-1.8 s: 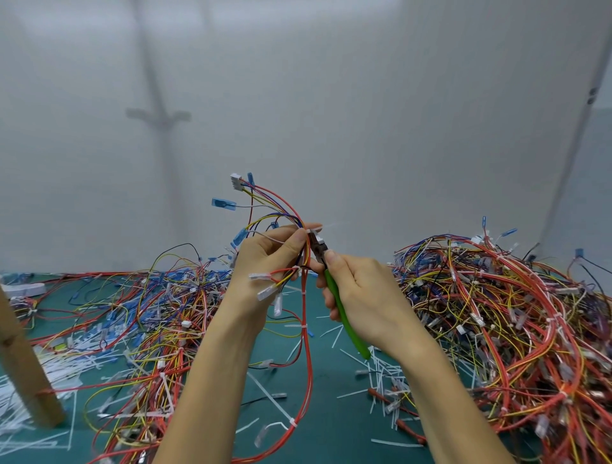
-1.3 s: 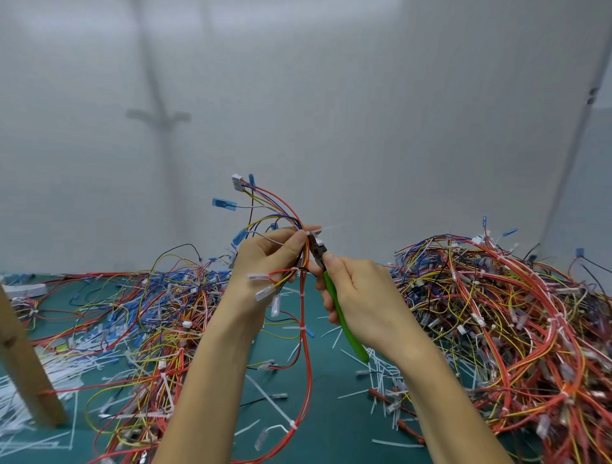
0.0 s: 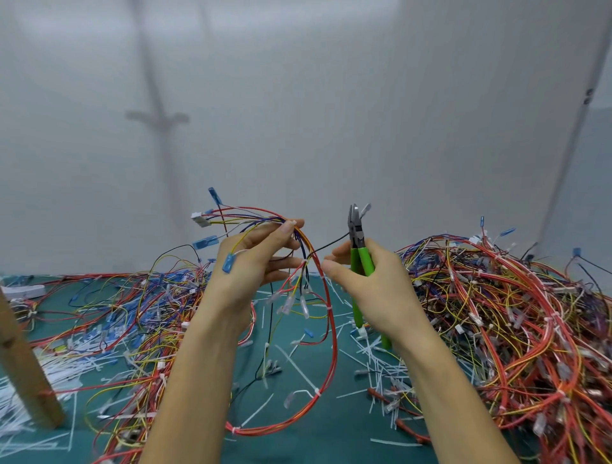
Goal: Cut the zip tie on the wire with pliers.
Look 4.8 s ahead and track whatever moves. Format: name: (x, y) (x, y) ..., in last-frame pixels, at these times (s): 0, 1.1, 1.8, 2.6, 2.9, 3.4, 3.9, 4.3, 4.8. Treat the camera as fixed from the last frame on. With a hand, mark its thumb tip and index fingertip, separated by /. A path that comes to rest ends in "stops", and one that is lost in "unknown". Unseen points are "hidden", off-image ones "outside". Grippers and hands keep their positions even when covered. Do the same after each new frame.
green-handled cutting pliers: (361, 260) (371, 251) (371, 252) (358, 261) (330, 251) (330, 250) (331, 247) (330, 248) (362, 271)
red multicolored wire harness: (323, 282) (345, 274) (348, 280) (333, 259) (338, 266) (339, 262) (341, 255) (344, 256) (328, 273)
left hand: (290, 221)/(300, 218) (299, 226)/(297, 231) (324, 248)/(333, 260) (300, 231)/(310, 229) (305, 232)/(314, 231) (310, 233)/(317, 234) (319, 235)/(324, 234) (319, 236)/(325, 236) (287, 218)/(300, 236)
right hand: (320, 259)/(332, 255) (330, 248)/(344, 241) (328, 249)/(344, 242) (331, 242)/(335, 262) (332, 251)/(339, 287) (328, 251)/(340, 287) (331, 247)/(335, 286) (330, 247)/(343, 296) (327, 267)/(329, 277)

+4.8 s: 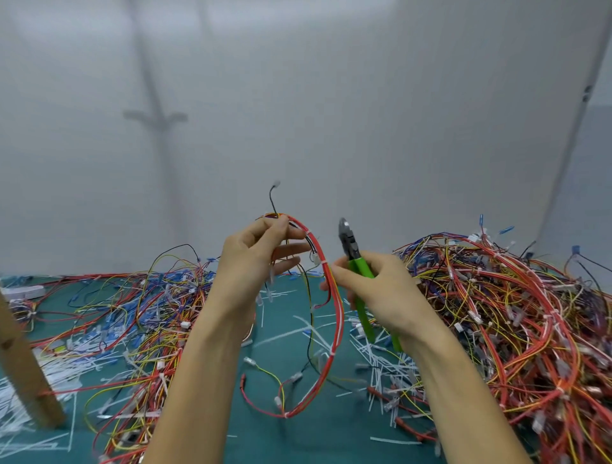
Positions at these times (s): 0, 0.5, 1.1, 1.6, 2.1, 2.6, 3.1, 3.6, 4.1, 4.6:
green-handled cutting pliers: (361, 270) (354, 263) (357, 260) (356, 261) (344, 277) (340, 283) (332, 270) (333, 282) (342, 282) (366, 257)
red multicolored wire harness: (327, 272) (333, 257) (325, 253) (324, 250) (319, 258) (311, 253) (314, 255) (313, 256) (300, 255) (331, 230)
left hand: (285, 217)/(299, 234) (330, 250)/(296, 238) (315, 246)/(286, 236) (326, 239)/(291, 237) (315, 240)/(280, 237) (308, 233)/(279, 238) (314, 234)/(284, 238) (310, 237)/(280, 239) (287, 228)/(266, 229) (255, 229)/(312, 231)
right hand: (326, 266)/(327, 276) (310, 253)/(319, 260) (334, 252)/(321, 252) (324, 252)/(324, 259) (346, 236)/(330, 281) (338, 244)/(327, 290) (334, 243)/(335, 289) (331, 244)/(337, 295) (306, 287)/(315, 293) (333, 249)/(333, 255)

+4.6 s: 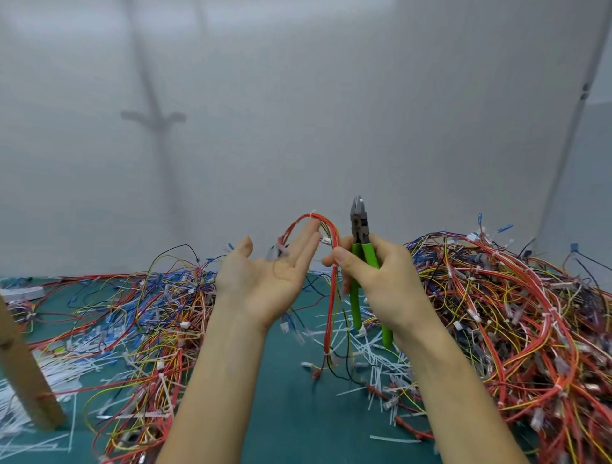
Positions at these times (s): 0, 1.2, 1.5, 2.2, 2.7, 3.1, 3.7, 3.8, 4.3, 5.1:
green-handled cutting pliers: (364, 256) (359, 266) (370, 262) (330, 278) (329, 279) (333, 286) (344, 283) (353, 277) (346, 278) (359, 263)
red multicolored wire harness: (330, 230) (305, 272) (307, 260) (308, 258) (307, 259) (307, 259) (290, 259) (287, 258) (298, 254) (295, 251)
left hand: (254, 229)/(310, 230) (307, 249)/(318, 250) (308, 247)/(309, 248) (314, 244)/(319, 241) (315, 248)/(322, 239) (315, 250)/(322, 241) (293, 242)/(297, 234) (288, 240)/(292, 230) (297, 240)/(294, 232) (316, 262)/(299, 221)
right hand: (332, 249)/(332, 254) (319, 263)/(334, 259) (342, 236)/(340, 266) (323, 256)/(332, 308) (324, 253)/(331, 304) (324, 252)/(329, 304) (329, 243)/(327, 290) (314, 262)/(328, 289) (303, 286)/(317, 275) (331, 252)/(331, 245)

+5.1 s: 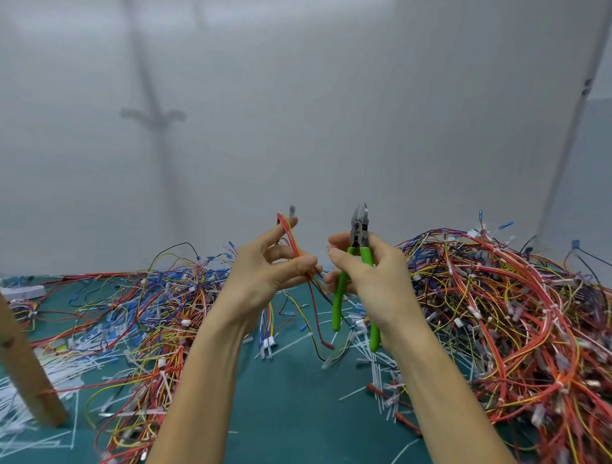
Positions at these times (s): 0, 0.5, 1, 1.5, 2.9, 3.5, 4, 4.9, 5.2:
green-handled cutting pliers: (360, 260) (341, 293) (340, 296) (339, 297) (359, 267) (357, 286) (354, 284) (322, 267) (322, 267)
red multicolored wire harness: (295, 249) (294, 244) (298, 243) (299, 243) (314, 249) (322, 250) (316, 275) (305, 286) (305, 287)
left hand: (317, 260)/(299, 219) (310, 246)/(293, 210) (312, 245)/(295, 207) (313, 245)/(298, 209) (322, 312)/(287, 331) (276, 263)/(310, 273) (291, 255)/(300, 260) (313, 262)/(322, 265) (312, 262)/(320, 267)
right hand: (331, 250)/(331, 242) (324, 251)/(323, 297) (323, 251)/(322, 299) (321, 250)/(326, 302) (326, 264)/(334, 273) (337, 291)/(348, 301) (329, 272)/(351, 278) (322, 261)/(330, 295) (322, 261)/(333, 301)

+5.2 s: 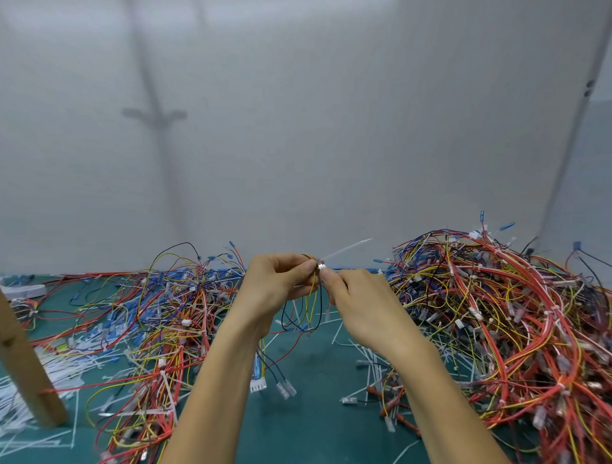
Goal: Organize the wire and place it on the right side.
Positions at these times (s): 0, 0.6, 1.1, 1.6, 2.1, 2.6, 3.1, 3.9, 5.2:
green-handled cutting pliers: (323, 268) (330, 345) (294, 356) (278, 379) (289, 380) (289, 380) (289, 380) (289, 380) (345, 261)
red multicolored wire harness: (306, 287) (330, 284) (337, 221) (346, 220) (347, 219) (352, 220) (331, 252) (277, 278) (275, 286)
left hand: (313, 262)/(321, 267) (286, 252)/(294, 264) (273, 238)/(283, 244) (262, 245)/(275, 247) (259, 248)/(272, 257) (258, 256)/(272, 256) (291, 265)/(270, 270) (252, 239)/(258, 240) (271, 232)/(281, 235)
right hand: (323, 261)/(334, 301) (333, 343)/(344, 347) (264, 363)/(276, 347) (265, 364)/(275, 348) (292, 360)/(298, 328) (361, 248)/(382, 223) (349, 247)/(339, 245) (332, 264)/(327, 262) (350, 235)/(332, 267)

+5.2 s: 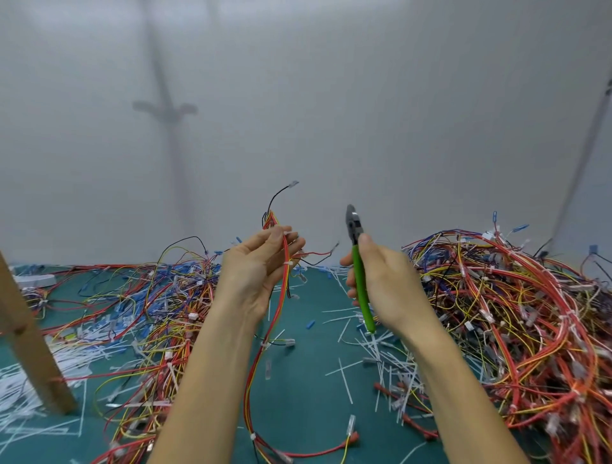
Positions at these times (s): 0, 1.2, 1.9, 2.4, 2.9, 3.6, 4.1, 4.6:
green-handled cutting pliers: (358, 258) (329, 276) (341, 312) (344, 363) (348, 358) stops
red multicolored wire harness: (284, 282) (304, 279) (276, 282) (283, 281) (332, 254) (375, 276) (374, 278) (389, 272)
left hand: (281, 227)/(291, 231) (306, 224)/(315, 221) (277, 227)/(281, 219) (288, 227)/(289, 216) (340, 273)/(347, 256) (301, 226)/(300, 216) (313, 221)/(318, 223) (325, 239)/(333, 265)
right hand: (361, 232)/(342, 265) (329, 244)/(320, 288) (336, 309)/(358, 311) (322, 335)/(346, 324) (357, 224)/(354, 231) (375, 229)/(357, 235) (369, 221)/(350, 229) (395, 207)/(381, 211)

